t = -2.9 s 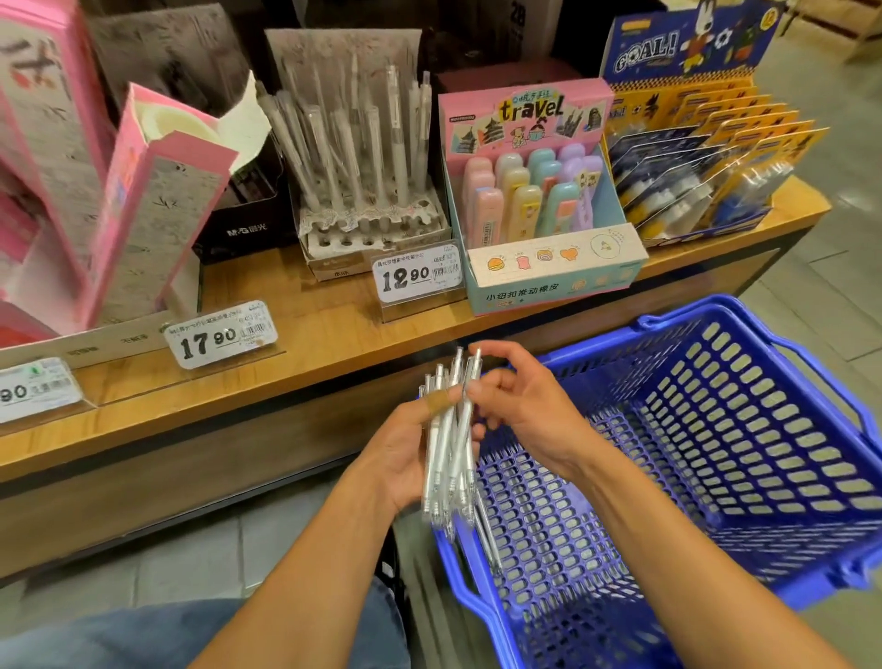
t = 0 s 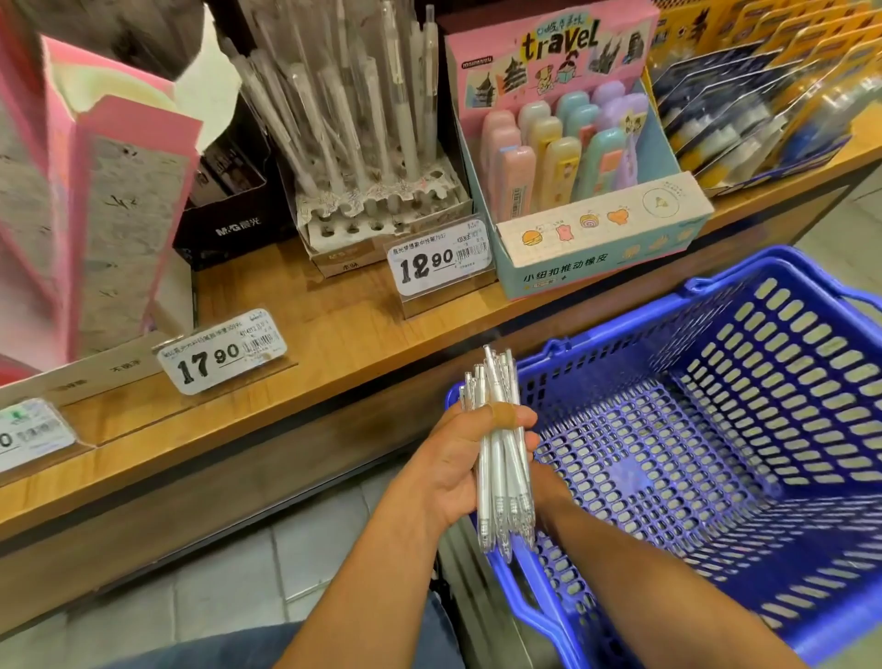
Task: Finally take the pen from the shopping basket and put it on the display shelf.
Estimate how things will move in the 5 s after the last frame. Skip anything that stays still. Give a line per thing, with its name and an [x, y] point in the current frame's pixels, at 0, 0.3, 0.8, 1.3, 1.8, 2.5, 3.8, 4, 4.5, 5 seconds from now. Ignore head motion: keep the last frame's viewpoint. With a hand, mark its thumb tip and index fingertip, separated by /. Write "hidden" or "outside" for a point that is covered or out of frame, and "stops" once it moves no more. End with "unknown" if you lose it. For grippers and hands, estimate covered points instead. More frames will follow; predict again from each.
bunch of white pens: [500, 452] [498, 446] [494, 579] hidden hidden hidden hidden hidden hidden hidden
white pen: hidden [558, 541] [856, 631] hidden hidden hidden hidden hidden hidden hidden
left hand: [540, 428]/[543, 421] [535, 420]/[538, 423] [620, 519]/[676, 498] unknown
right hand: [512, 483]/[517, 467] [529, 490]/[542, 478] [877, 548]/outside unknown

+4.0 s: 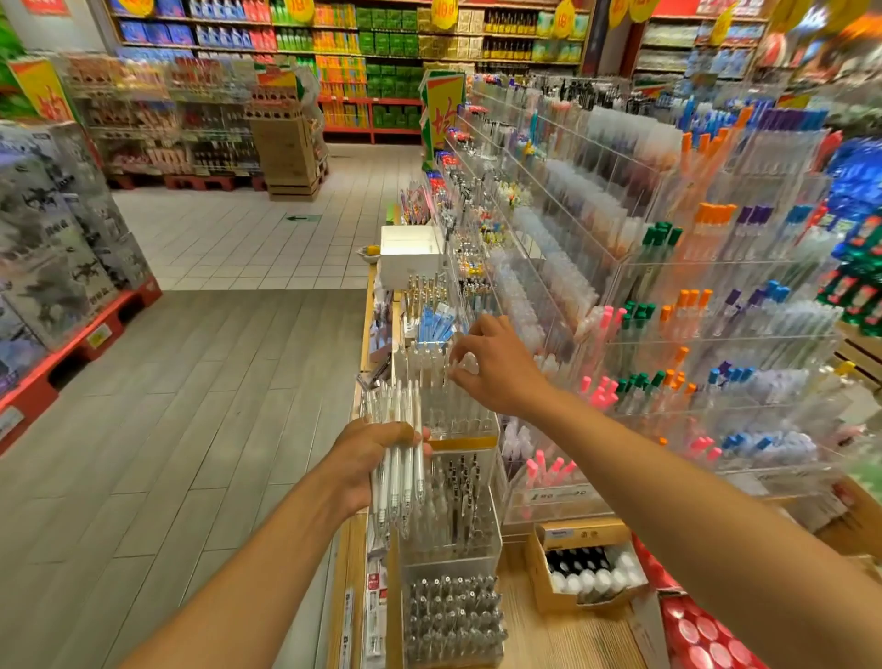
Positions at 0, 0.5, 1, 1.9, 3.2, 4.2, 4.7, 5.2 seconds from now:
bunch of white pens: [395, 452] [403, 446] [391, 450] [375, 452] [378, 457] [366, 449] stops
left hand: [418, 445]/[426, 442] [425, 438]/[435, 430] [417, 431]/[425, 434] [401, 434]/[408, 434] [396, 437]/[407, 435] [387, 420]/[389, 424] [381, 432]/[388, 432] [389, 424]/[397, 423]
right hand: [446, 365]/[453, 356] [441, 368]/[442, 359] [460, 336]/[456, 339] [435, 366]/[434, 354] [418, 365]/[423, 360] [439, 330]/[426, 338] [423, 335]/[416, 331] [417, 363]/[409, 354]

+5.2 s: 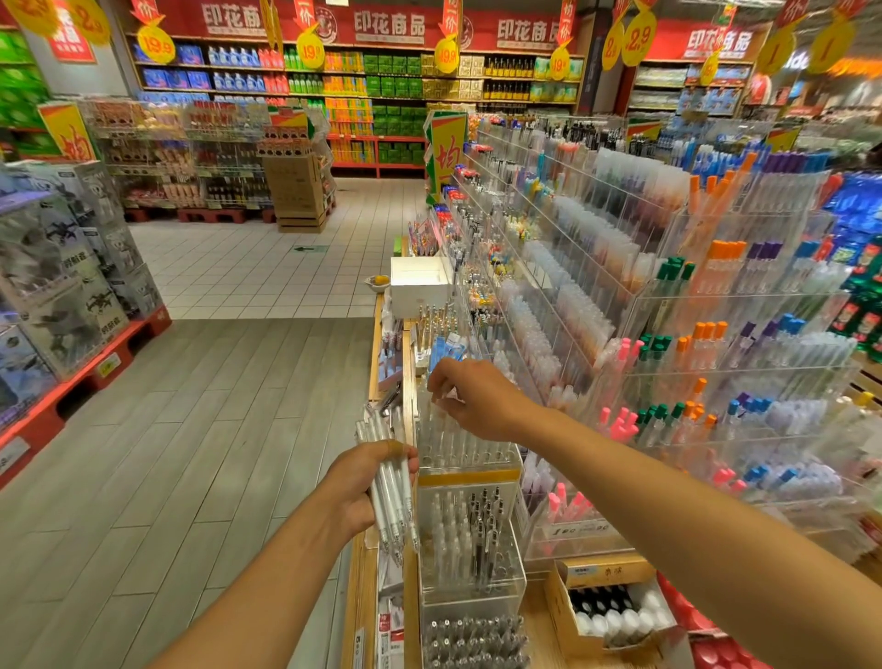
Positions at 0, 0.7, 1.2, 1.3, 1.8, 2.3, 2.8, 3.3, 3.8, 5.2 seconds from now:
bunch of white pens: [390, 480] [399, 474] [375, 502] [377, 505] [382, 497] [385, 497] [416, 488] [414, 496] [421, 501] [427, 497]
white pen: hidden hidden hidden hidden hidden hidden hidden [519, 411] [511, 430] hidden
left hand: [413, 456]/[421, 456] [433, 448]/[437, 445] [391, 470]/[398, 471] [391, 473]/[403, 475] [397, 465]/[411, 466] [403, 465]/[409, 464] [443, 463]/[447, 454] [438, 468]/[441, 461] [452, 466]/[452, 479] [452, 473]/[460, 471]
right hand: [441, 396]/[433, 386] [411, 390]/[418, 389] [432, 358]/[447, 362] [426, 369]/[440, 370] [424, 369]/[434, 367] [416, 401]/[425, 393] [425, 425]/[432, 433] [533, 359]/[530, 367] [518, 404]/[513, 403] [513, 376]/[515, 377]

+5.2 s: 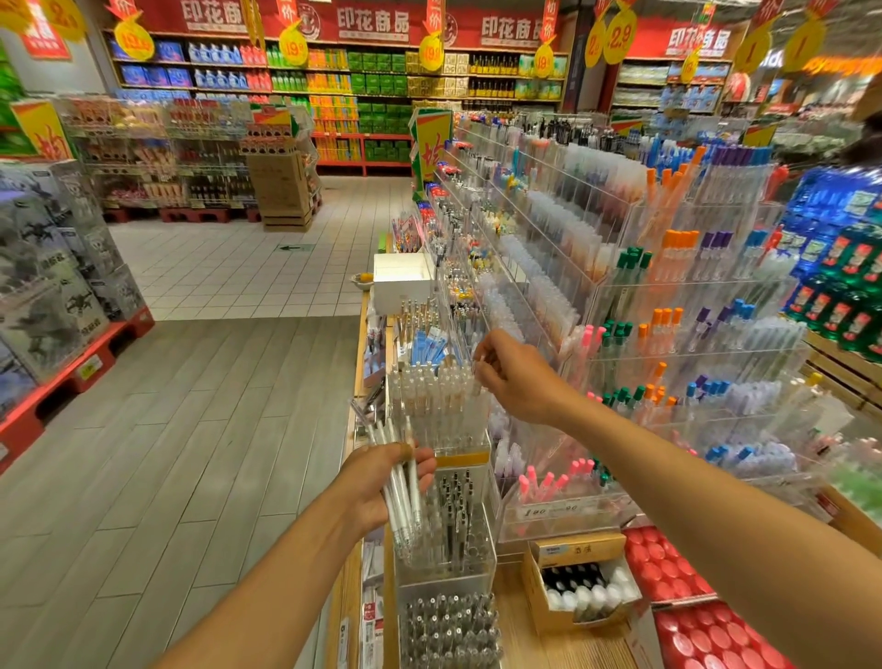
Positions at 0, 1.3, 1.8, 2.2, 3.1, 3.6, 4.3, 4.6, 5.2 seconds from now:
bunch of white pens: [397, 480] [397, 495] [405, 496] [402, 492] [409, 491] [388, 499] [398, 483] [399, 485] [381, 491]
white pen: hidden hidden hidden hidden [434, 469] [450, 405] hidden hidden hidden
white pen: hidden hidden hidden hidden hidden hidden hidden [423, 450] [439, 412]
left hand: [420, 456]/[429, 455] [409, 452]/[415, 459] [412, 463]/[424, 467] [414, 458]/[426, 463] [438, 441]/[447, 451] [392, 452]/[399, 461] [420, 436]/[432, 451] [413, 424]/[431, 435] [388, 444]/[397, 440]
right hand: [477, 362]/[479, 362] [480, 353]/[480, 357] [463, 362]/[463, 364] [449, 392]/[448, 390] [436, 403]/[434, 406] [456, 362]/[450, 366] [420, 397]/[424, 387] [428, 400]/[430, 409] [437, 385]/[437, 382]

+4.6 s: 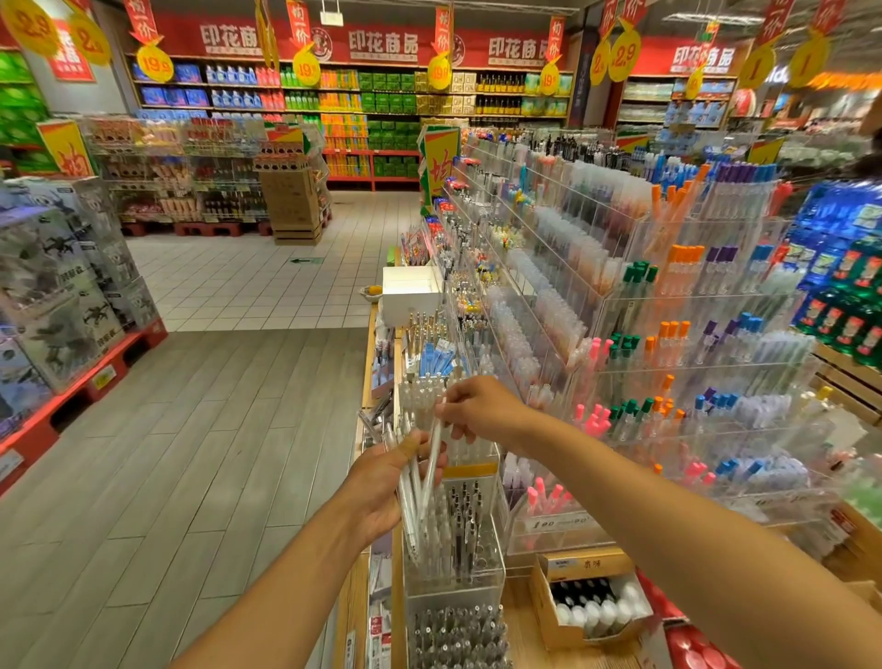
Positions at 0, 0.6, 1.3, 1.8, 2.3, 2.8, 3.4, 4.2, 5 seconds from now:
bunch of white pens: [409, 494] [391, 500] [409, 489] [390, 488] [384, 485] [386, 480] [387, 477] [377, 414] hidden
white pen: [433, 459] [449, 421] hidden hidden hidden hidden hidden hidden hidden
white pen: hidden hidden [419, 479] [427, 443] [435, 425] hidden hidden hidden hidden
white pen: hidden hidden hidden hidden hidden hidden [405, 439] [420, 431] hidden
left hand: [424, 433]/[441, 444] [398, 453]/[408, 449] [431, 432]/[445, 433] [403, 432]/[413, 435] [387, 452]/[394, 442] [399, 427]/[409, 419] [397, 410]/[420, 420] [379, 405]/[378, 407] [409, 424]/[409, 423]
right hand: [438, 409]/[440, 418] [447, 395]/[447, 392] [414, 410]/[418, 419] [434, 386]/[430, 396] [445, 391]/[432, 393] [431, 408]/[418, 395] [410, 391]/[413, 395] [415, 405]/[419, 397] [406, 401]/[411, 392]

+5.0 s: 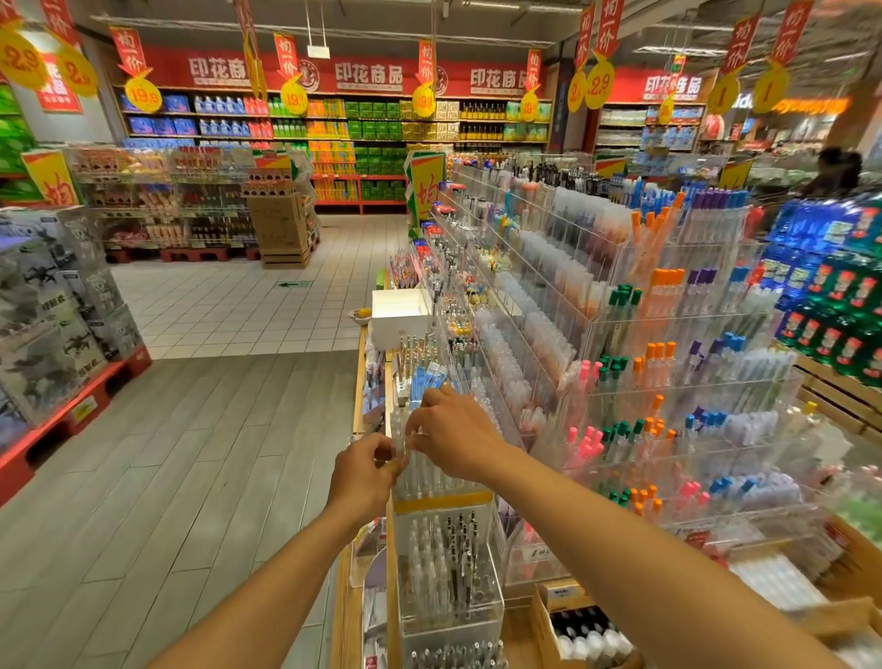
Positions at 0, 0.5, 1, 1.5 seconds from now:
right hand: [399, 430]/[403, 421] [440, 437]/[436, 418] [484, 444]/[488, 435] [483, 440]/[487, 437]

